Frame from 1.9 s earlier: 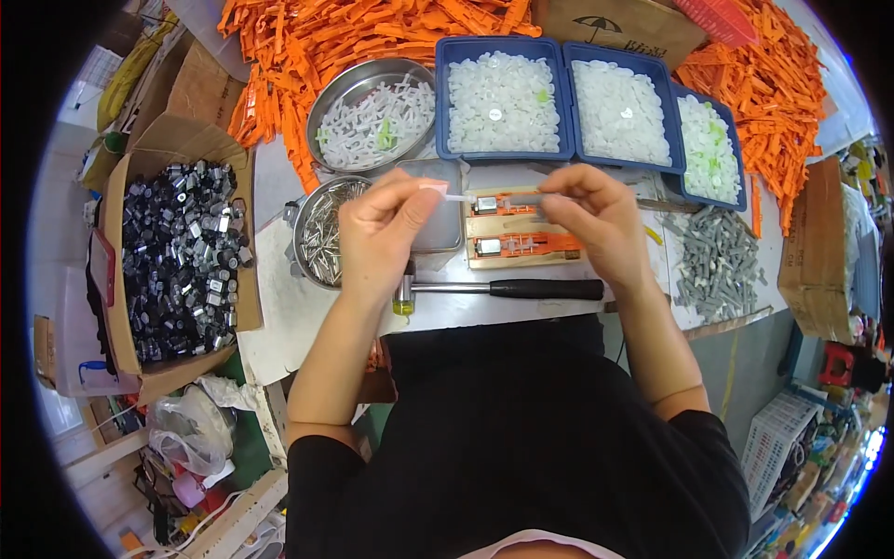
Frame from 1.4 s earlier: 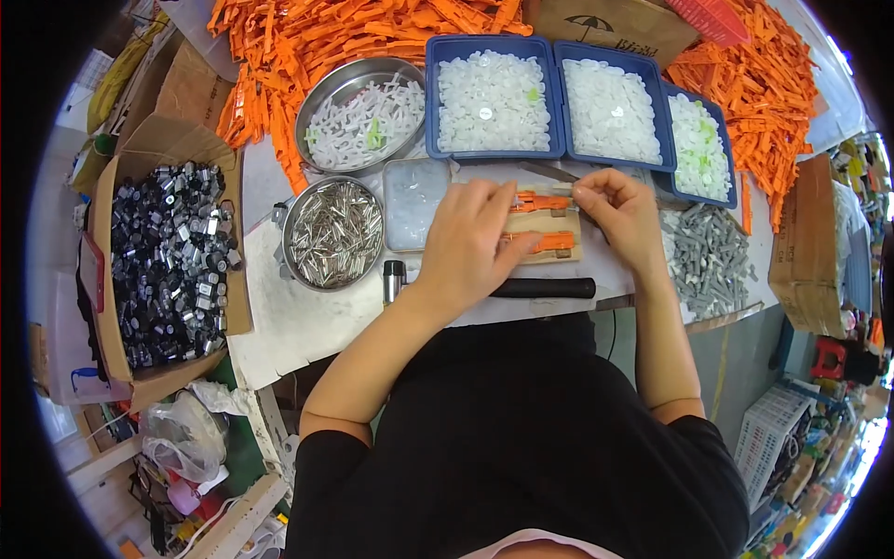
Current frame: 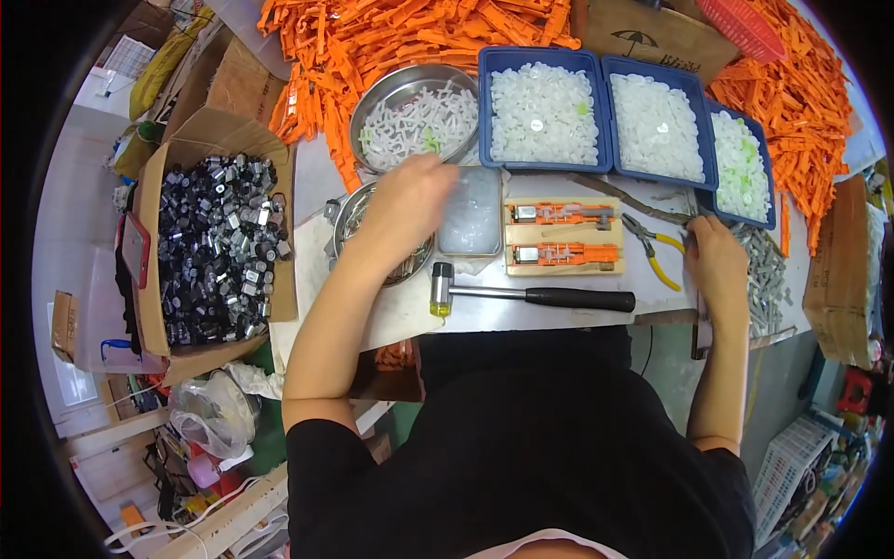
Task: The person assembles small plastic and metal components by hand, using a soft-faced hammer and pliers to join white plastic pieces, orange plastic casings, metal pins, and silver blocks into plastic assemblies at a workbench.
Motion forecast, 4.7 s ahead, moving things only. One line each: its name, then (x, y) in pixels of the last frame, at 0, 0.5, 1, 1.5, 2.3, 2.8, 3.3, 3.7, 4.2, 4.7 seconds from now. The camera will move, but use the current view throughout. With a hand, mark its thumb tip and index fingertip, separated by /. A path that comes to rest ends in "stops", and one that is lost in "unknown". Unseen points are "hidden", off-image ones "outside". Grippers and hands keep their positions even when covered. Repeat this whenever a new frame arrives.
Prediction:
white plastic stick: (443, 170) (467, 177) (536, 220) (571, 224) hidden hidden hidden hidden hidden hidden
gray plastic sleeve: hidden (667, 215) (546, 226) (583, 224) (587, 249) (591, 256) stops
orange casing cover: hidden hidden hidden hidden hidden hidden (392, 218) (604, 129) (548, 217) (546, 233)
orange casing cover: hidden hidden hidden hidden hidden hidden hidden (328, 170) (293, 156) (502, 227)
left hand: (445, 189)/(450, 184) (455, 186)/(456, 169) (519, 216)/(526, 204) (567, 225)/(571, 210) (575, 291)/(578, 256) (319, 171)/(304, 170) (394, 245)/(381, 227) (353, 178)/(340, 160) (291, 178)/(291, 170) (486, 215)/(489, 175)
right hand: (698, 243)/(699, 233) (666, 219)/(662, 201) (567, 233)/(565, 220) (604, 227)/(602, 216) (606, 251)/(609, 248) (619, 255)/(621, 246) (444, 226)/(401, 201) (614, 159)/(624, 129) (554, 231)/(554, 209) (609, 214)/(608, 177)

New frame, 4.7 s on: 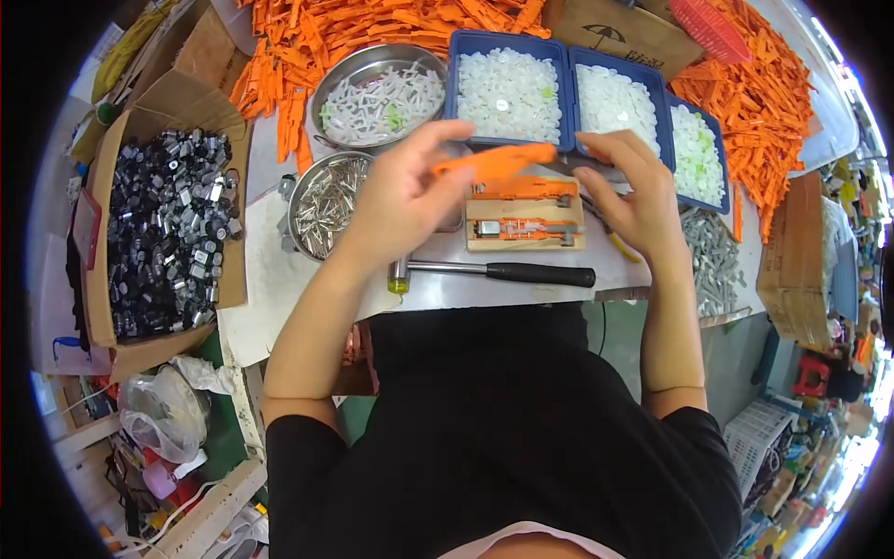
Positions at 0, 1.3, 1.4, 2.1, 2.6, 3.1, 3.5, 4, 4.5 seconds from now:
soft-faced hammer with black handle: (492, 270) (492, 270) (492, 270) (492, 270) (533, 277) (604, 209) (617, 218) (617, 253) (571, 234)
orange casing cover: (525, 189) (573, 174) (569, 177) (519, 188) (530, 185) stops
orange casing cover: (494, 161) (554, 230) (553, 229) (540, 231) stops
left hand: (465, 167)/(470, 130) (541, 221)/(532, 185) (547, 223)/(537, 184) (466, 171)/(449, 148) (433, 190)/(434, 172) (551, 256)/(530, 177) (553, 256)/(532, 175) (548, 254)/(527, 177) (486, 290)/(480, 253)
right hand: (586, 177)/(586, 141) (580, 184)/(586, 162) (576, 189)/(582, 168) (532, 201)/(528, 179) (454, 283)/(432, 257) (599, 214)/(591, 183) (609, 215)/(601, 192) (606, 254)/(599, 228) (552, 233)/(541, 210)

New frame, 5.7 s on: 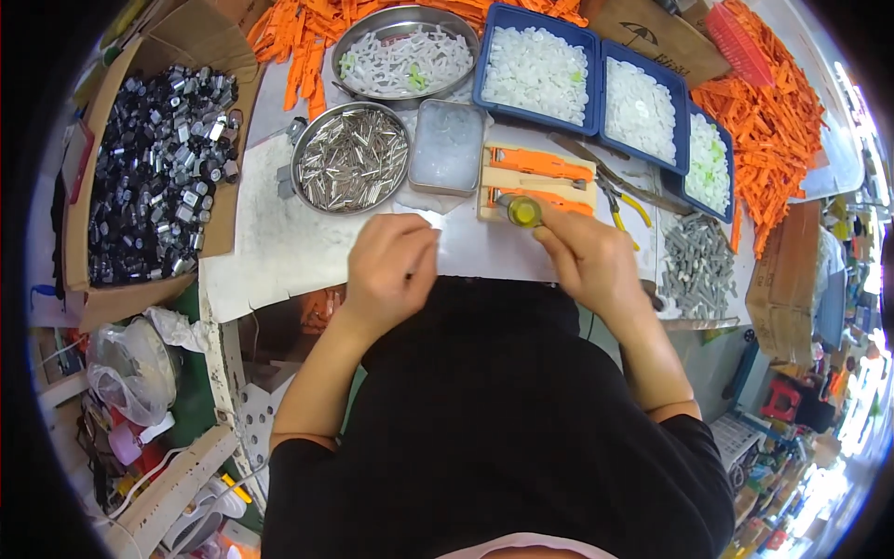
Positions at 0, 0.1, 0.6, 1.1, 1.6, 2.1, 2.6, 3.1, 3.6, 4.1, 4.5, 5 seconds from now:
soft-faced hammer with black handle: (566, 245) (544, 242) (518, 231) stops
yellow-handled pliers: (619, 205) (619, 205) (624, 181) (621, 166) (489, 219) (489, 232) (549, 182) (601, 141) (572, 166) (624, 169) (627, 195) (627, 195)
orange casing cover: (539, 164) (539, 164) (539, 164) (539, 164) (539, 164) (539, 164) (539, 164) (596, 152) (584, 149) (468, 296) hidden hidden
orange casing cover: (548, 203) (548, 203) (569, 186) (533, 162) (444, 260) (447, 265) (371, 317) hidden hidden hidden hidden hidden
orange casing with motor and gears: hidden hidden hidden hidden hidden hidden hidden (591, 156) (575, 155) (454, 301) hidden hidden
orange casing with motor and gears: hidden hidden (583, 185) (558, 159) (456, 262) (459, 266) (372, 320) hidden hidden hidden hidden hidden
orange casing half: hidden hidden hidden hidden hidden hidden hidden hidden hidden hidden (733, 175) (720, 156)
left hand: (435, 245)/(440, 234) (438, 211)/(443, 195) (570, 194)/(579, 173) (573, 133)/(576, 131) (485, 234)/(485, 237) (497, 239)/(490, 253) (387, 354)/(400, 329) (595, 168)/(597, 146) (590, 175)/(580, 153) (459, 305)/(464, 283) (590, 256)/(588, 241) (600, 245)/(602, 231)
right hand: (543, 236)/(534, 207) (531, 237)/(517, 206) (641, 212)/(642, 178) (620, 171)/(617, 158) (523, 225)/(521, 211) (523, 254)/(515, 232) (594, 177)/(583, 147) (622, 141)/(622, 123) (603, 186)/(608, 169) (651, 190)/(655, 167) (765, 174)/(770, 173) (755, 148)/(759, 134)

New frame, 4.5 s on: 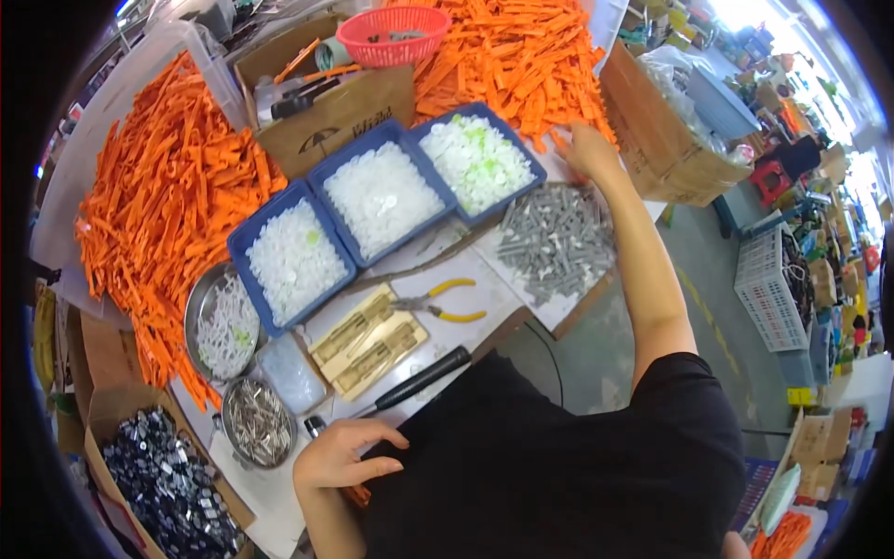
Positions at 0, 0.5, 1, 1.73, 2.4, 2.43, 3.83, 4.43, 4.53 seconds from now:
orange casing half: hidden hidden (401, 349) (386, 332) (379, 338) stops
orange casing half: (559, 141) (535, 136) (407, 349) (419, 353) stops
small silver motor block: hidden hidden hidden hidden (238, 498) (242, 502) (348, 422) stops
small silver motor block: hidden hidden hidden hidden (237, 502) (240, 505) (355, 396) (346, 403) (348, 405)
left hand: (401, 471)/(402, 449) (406, 453)/(409, 429) (417, 492)/(414, 471) (412, 466)/(378, 419) (248, 502)/(236, 488) (253, 506)/(240, 493) (355, 441)/(346, 436) (347, 441)/(339, 425) (359, 452)/(340, 432)
right hand: (557, 149)/(564, 138) (531, 132)/(524, 112) (387, 388)/(380, 379) (355, 372)/(341, 354) (334, 456)/(319, 455) (336, 458)/(321, 457) (385, 385)/(366, 372) (378, 390)/(359, 379) (379, 390)/(362, 380)

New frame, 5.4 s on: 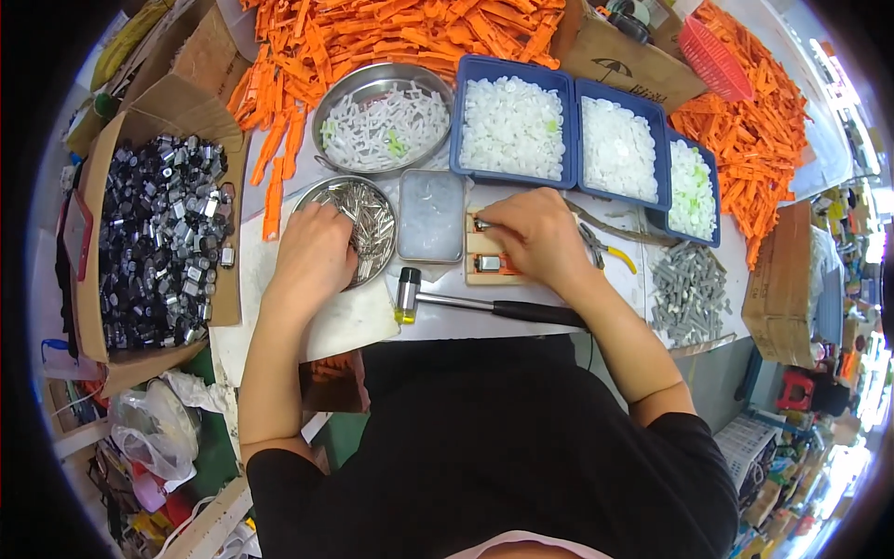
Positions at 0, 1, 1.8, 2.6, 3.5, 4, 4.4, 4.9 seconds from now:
small white plastic gear: hidden hidden hidden hidden hidden (519, 202) (517, 208) (513, 265)
left hand: (345, 250)/(341, 242) (446, 231)/(444, 228) (510, 225)/(511, 222) (393, 214)/(388, 198) (353, 221)/(354, 218) (504, 202)/(513, 193) (519, 209)/(520, 206) (478, 223)/(475, 191)
right hand: (499, 234)/(488, 221) (504, 148)/(498, 143) (523, 214)/(517, 209) (515, 220)/(522, 217) (492, 149)/(493, 141) (537, 202)/(530, 201) (541, 215)/(535, 212) (527, 261)/(534, 257)

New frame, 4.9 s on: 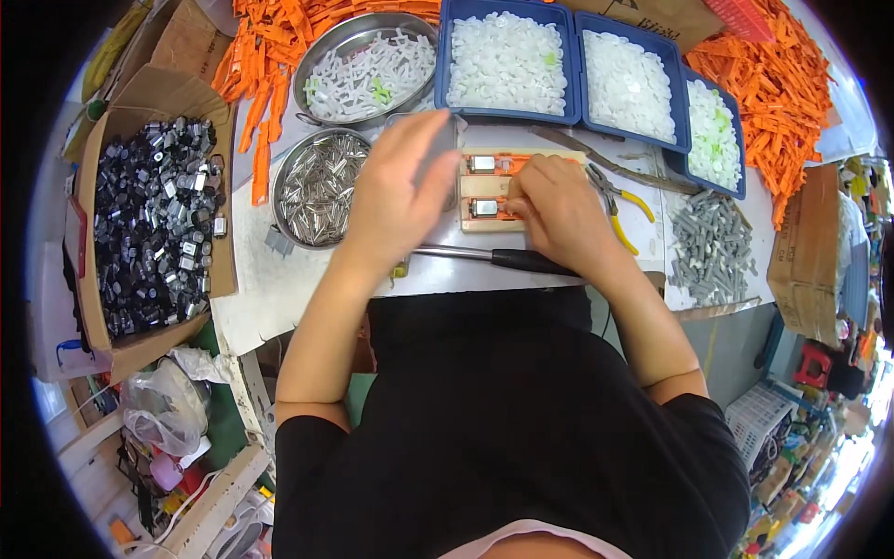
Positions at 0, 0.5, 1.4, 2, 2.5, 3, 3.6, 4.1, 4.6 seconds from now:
small white plastic gear: hidden hidden (538, 121) (496, 178) (506, 170) (514, 164) hidden hidden hidden
left hand: (456, 160)/(451, 127) (338, 192)/(334, 185) (444, 151)/(445, 149) (487, 148)/(491, 165) (421, 131)/(424, 108) (362, 173)/(362, 165) (345, 185)/(344, 181) (374, 164)/(378, 159) (484, 170)/(487, 170)
right hand: (520, 202)/(526, 197) (546, 166)/(557, 156) (544, 129)/(534, 116) (516, 187)/(518, 179) (528, 167)/(532, 162) (528, 175)/(531, 161) (614, 108)/(617, 101) (499, 174)/(499, 156) (492, 189)/(493, 169)

